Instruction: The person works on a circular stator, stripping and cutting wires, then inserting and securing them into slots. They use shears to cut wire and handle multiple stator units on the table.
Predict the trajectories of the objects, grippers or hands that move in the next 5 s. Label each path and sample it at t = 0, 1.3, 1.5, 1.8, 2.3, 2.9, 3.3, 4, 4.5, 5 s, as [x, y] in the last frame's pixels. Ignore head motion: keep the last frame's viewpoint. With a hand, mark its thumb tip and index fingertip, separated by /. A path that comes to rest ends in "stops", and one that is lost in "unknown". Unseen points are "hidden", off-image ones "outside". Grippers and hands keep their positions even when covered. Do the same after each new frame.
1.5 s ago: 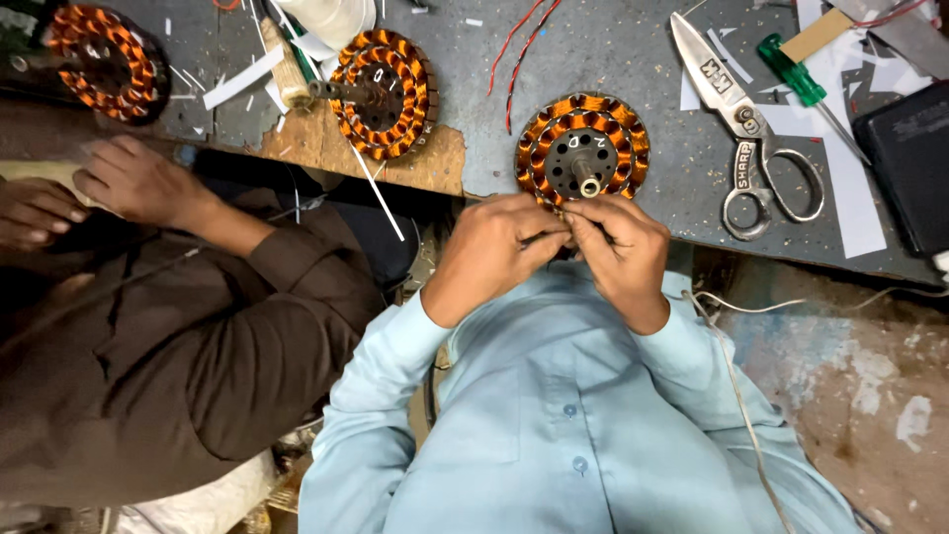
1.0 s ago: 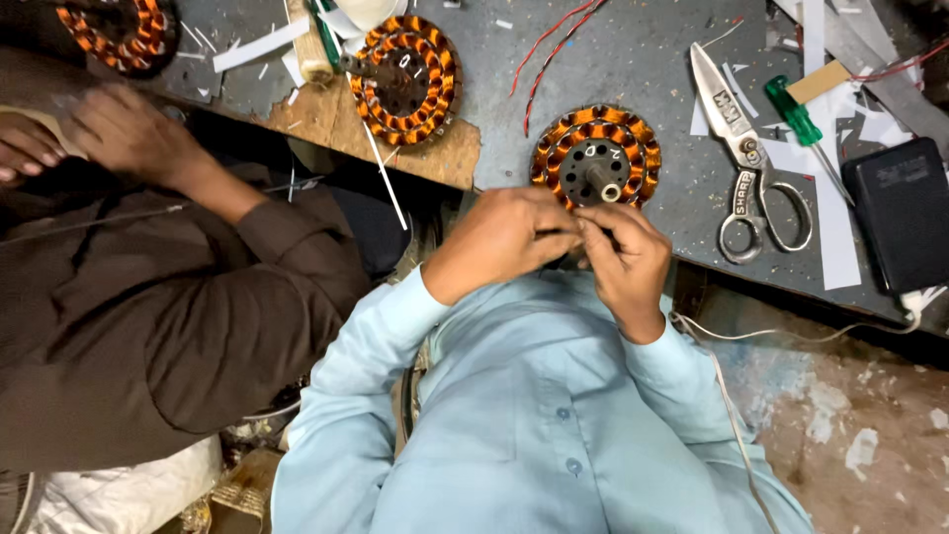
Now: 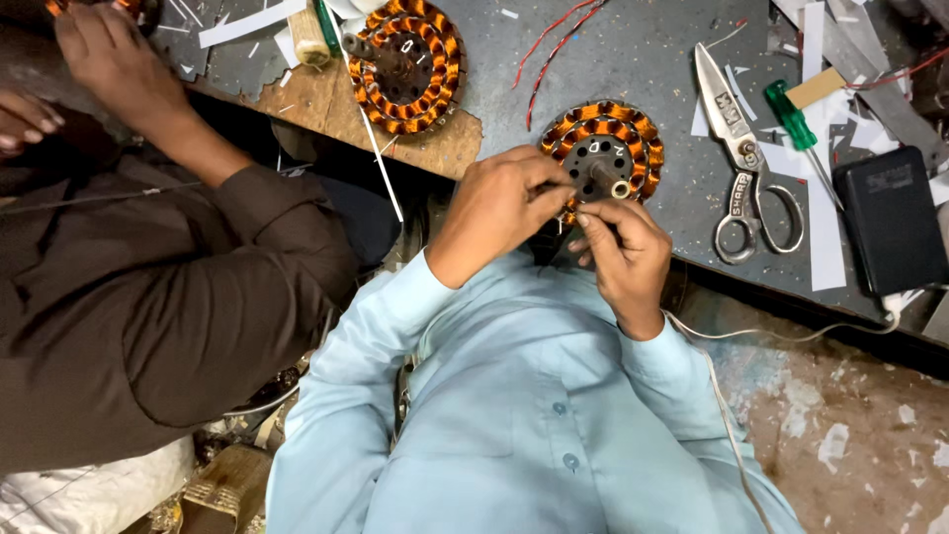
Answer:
left hand: [567, 197]/[563, 188] [603, 219]/[606, 203] [592, 214]/[595, 201] [597, 183]/[593, 169] [592, 192]/[593, 179] [589, 179]/[588, 164] [586, 203]/[588, 188] [576, 208]/[582, 194] [574, 234]/[581, 214] [558, 227]/[560, 218]
right hand: [586, 219]/[581, 210] [621, 214]/[615, 202] [619, 216]/[616, 207] [621, 215]/[613, 198] [621, 214]/[614, 200] [617, 213]/[609, 200] [618, 219]/[616, 206] [616, 219]/[613, 207] [588, 214]/[587, 203] [573, 219]/[568, 210]

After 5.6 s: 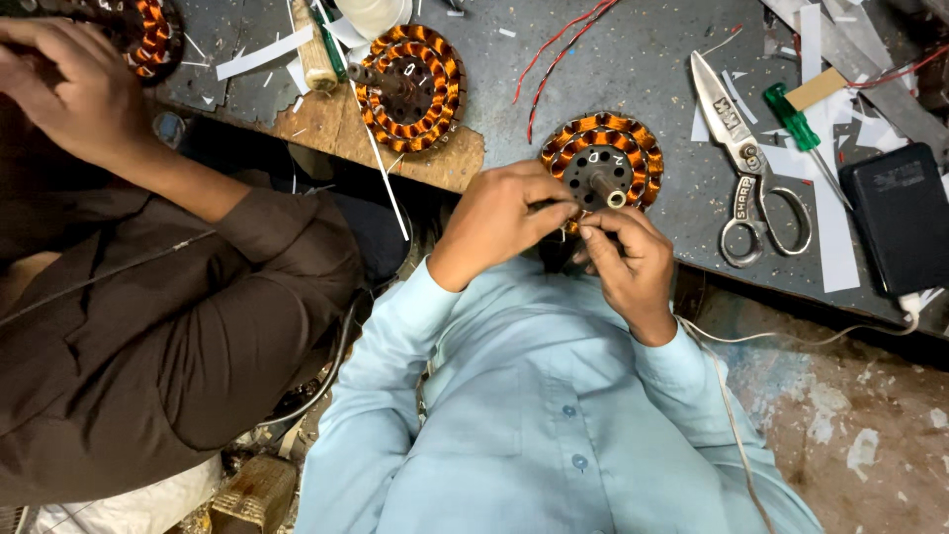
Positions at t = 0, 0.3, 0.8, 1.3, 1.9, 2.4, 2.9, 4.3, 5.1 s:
large steel shears: [746, 156] [746, 156] [740, 201] [642, 322] [597, 311] [745, 210] [738, 174] [738, 174] [788, 189]
left hand: [569, 226]/[569, 219] [568, 224]/[573, 205] [573, 245]/[571, 232] [552, 237]/[555, 223] [553, 243]/[550, 233] [567, 248]/[563, 228] [562, 247]/[564, 233] [571, 249]/[566, 238] [496, 198]/[503, 183]
right hand: [588, 232]/[584, 225] [589, 230]/[583, 219] [744, 262]/[757, 240] [641, 364]/[646, 356] [606, 373]/[615, 356] [737, 275]/[753, 257] [580, 247]/[586, 238] [585, 256]/[585, 242] [754, 261]/[781, 235]

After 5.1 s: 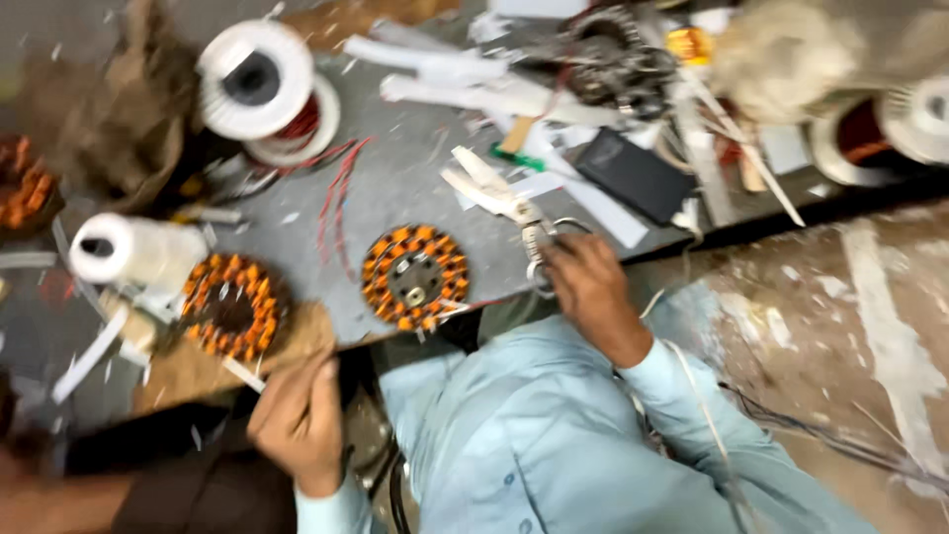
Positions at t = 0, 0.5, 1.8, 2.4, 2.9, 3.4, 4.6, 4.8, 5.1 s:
large steel shears: [525, 218] [549, 192] [543, 207] [500, 358] [420, 398] [423, 375] [460, 349] [462, 354] [453, 352]
long white insulation sleeve: [749, 151] [749, 151] [441, 260] [356, 301] [373, 301] [380, 238] [360, 253] [358, 251] [386, 260]
right hand: [547, 273]/[545, 247] [803, 177]/[819, 151] [563, 270]/[559, 249] [535, 424]/[507, 401] [455, 431]/[447, 411] [447, 411]/[451, 397] [492, 381]/[495, 370] [498, 379]/[494, 371] [504, 380]/[499, 369]

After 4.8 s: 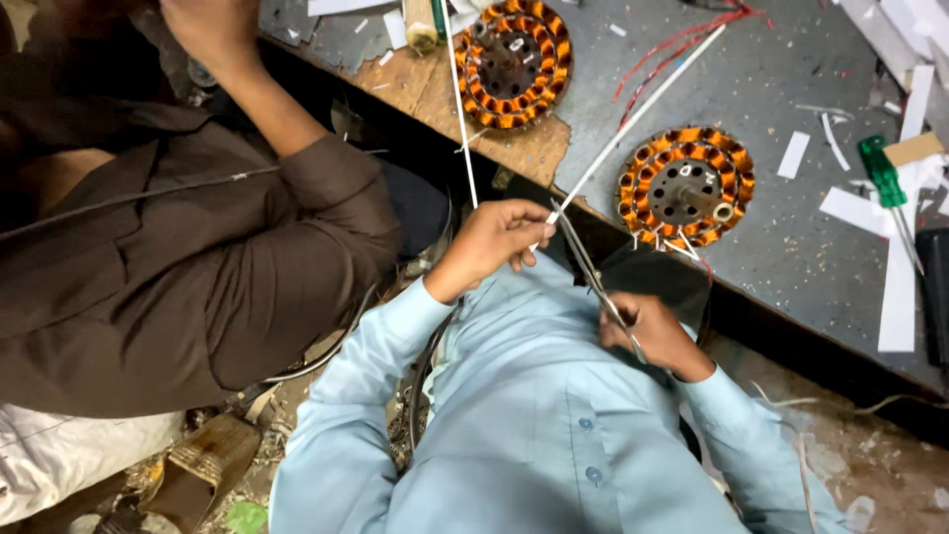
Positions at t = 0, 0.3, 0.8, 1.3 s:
long white insulation sleeve: [633, 119] [651, 151] [652, 151] [640, 142]
left hand: [550, 228]/[554, 224] [540, 236]/[542, 231] [528, 235]/[531, 232] [571, 231]/[575, 224]
right hand: [603, 331]/[606, 322] [609, 337]/[611, 324] [603, 337]/[617, 332] [620, 349]/[626, 335]

